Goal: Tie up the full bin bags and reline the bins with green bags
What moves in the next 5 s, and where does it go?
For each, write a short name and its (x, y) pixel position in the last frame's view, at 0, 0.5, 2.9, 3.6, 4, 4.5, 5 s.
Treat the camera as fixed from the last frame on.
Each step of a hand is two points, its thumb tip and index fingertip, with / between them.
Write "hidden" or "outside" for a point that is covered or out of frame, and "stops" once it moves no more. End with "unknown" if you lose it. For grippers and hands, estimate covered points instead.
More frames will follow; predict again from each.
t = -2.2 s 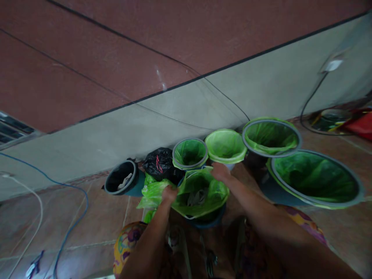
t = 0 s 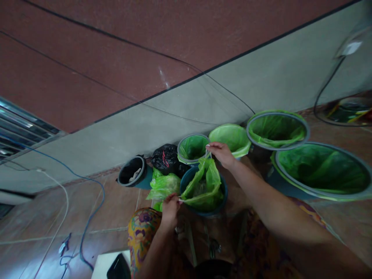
full green bin bag with white drawstring: (203, 188) (204, 191) (209, 194) (205, 192) (209, 196) (206, 194) (204, 193)
left hand: (179, 198)/(179, 196) (179, 165)/(176, 163) (205, 183)/(204, 188) unknown

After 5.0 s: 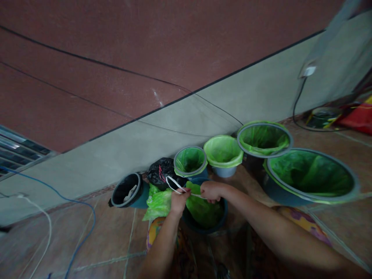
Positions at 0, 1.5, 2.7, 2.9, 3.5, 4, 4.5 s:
left hand: (191, 192)/(191, 191) (190, 196)/(192, 202) (194, 190)/(195, 195) (193, 190)/(192, 195) (189, 196)/(189, 196) (188, 193)/(191, 190) (191, 192)/(192, 191)

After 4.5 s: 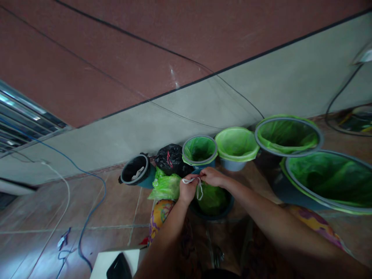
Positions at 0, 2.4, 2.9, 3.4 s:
full green bin bag with white drawstring: (212, 198) (208, 196) (183, 172) (163, 184)
left hand: (198, 180)/(200, 178) (194, 171)/(195, 175) (177, 179)/(162, 161) (163, 186)/(153, 179)

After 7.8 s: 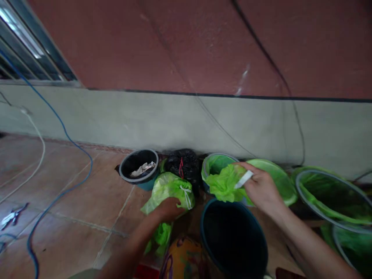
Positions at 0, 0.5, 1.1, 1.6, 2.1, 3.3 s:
full green bin bag with white drawstring: (173, 192) outside stops
empty green bin liner: (228, 184) (271, 230) (288, 252) (294, 248) (243, 252) (262, 230)
left hand: (184, 213)/(181, 209) (233, 197)/(231, 194) (234, 196)/(226, 195) (212, 195)/(201, 192) (222, 180)/(221, 185) (192, 170)/(200, 173)
right hand: (234, 170)/(227, 166) (287, 200)/(264, 184) (357, 221)/(328, 218) outside/(366, 231) (281, 227)/(272, 206) (316, 198)/(304, 196)

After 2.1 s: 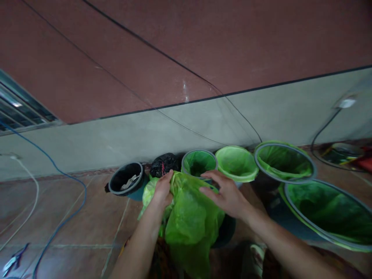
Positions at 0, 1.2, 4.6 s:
empty green bin liner: (192, 217) (208, 199) (214, 216)
left hand: (175, 170)/(175, 174) (150, 169)/(157, 169) (195, 218)/(194, 221)
right hand: (200, 189)/(200, 178) (246, 166)/(243, 167) unknown

